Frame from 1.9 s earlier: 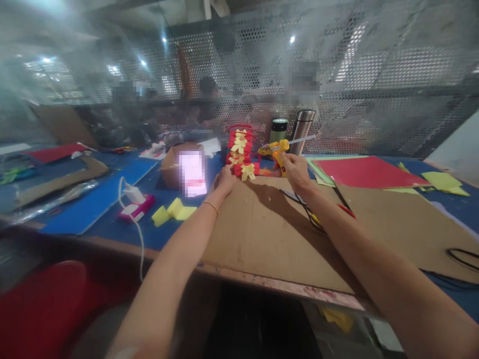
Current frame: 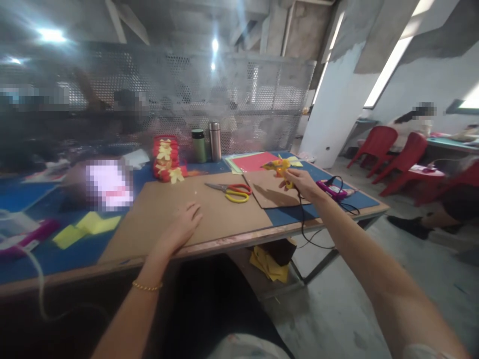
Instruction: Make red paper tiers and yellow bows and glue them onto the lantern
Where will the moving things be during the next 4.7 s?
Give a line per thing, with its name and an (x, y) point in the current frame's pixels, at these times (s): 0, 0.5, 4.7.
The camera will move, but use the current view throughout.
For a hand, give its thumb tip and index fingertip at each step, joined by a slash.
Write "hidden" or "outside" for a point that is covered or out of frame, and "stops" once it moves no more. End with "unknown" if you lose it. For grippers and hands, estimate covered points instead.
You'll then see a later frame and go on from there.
yellow hot glue gun: (283, 168) (275, 189) (193, 168)
right hand: (278, 171)/(280, 178) (275, 188)/(281, 198) (189, 172)/(203, 177)

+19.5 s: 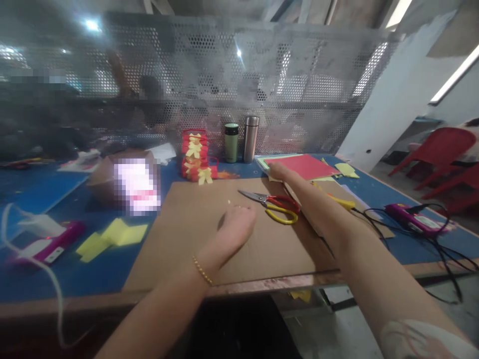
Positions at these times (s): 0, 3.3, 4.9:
red paper sheet: (302, 167) hidden (238, 166)
left hand: (243, 218)/(248, 216) (247, 219)/(253, 218) (240, 176)/(249, 173)

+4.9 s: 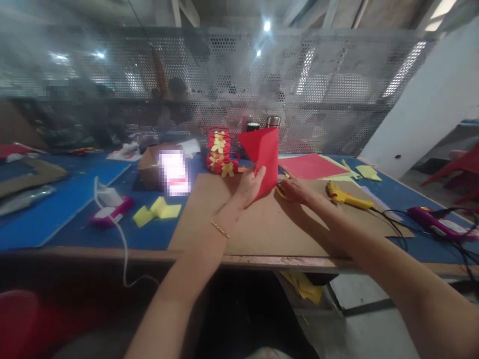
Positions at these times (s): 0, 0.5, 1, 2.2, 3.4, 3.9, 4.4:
red paper sheet: (263, 157) (275, 164) (258, 237) (231, 218) (247, 205) (240, 207) (242, 206)
left hand: (262, 167)/(270, 165) (273, 180)/(277, 177) unknown
right hand: (280, 188)/(280, 189) (297, 198)/(292, 187) (283, 251)/(266, 236) (306, 229)/(290, 219) (301, 226)/(293, 205) (274, 227)/(267, 211) (273, 231)/(269, 213)

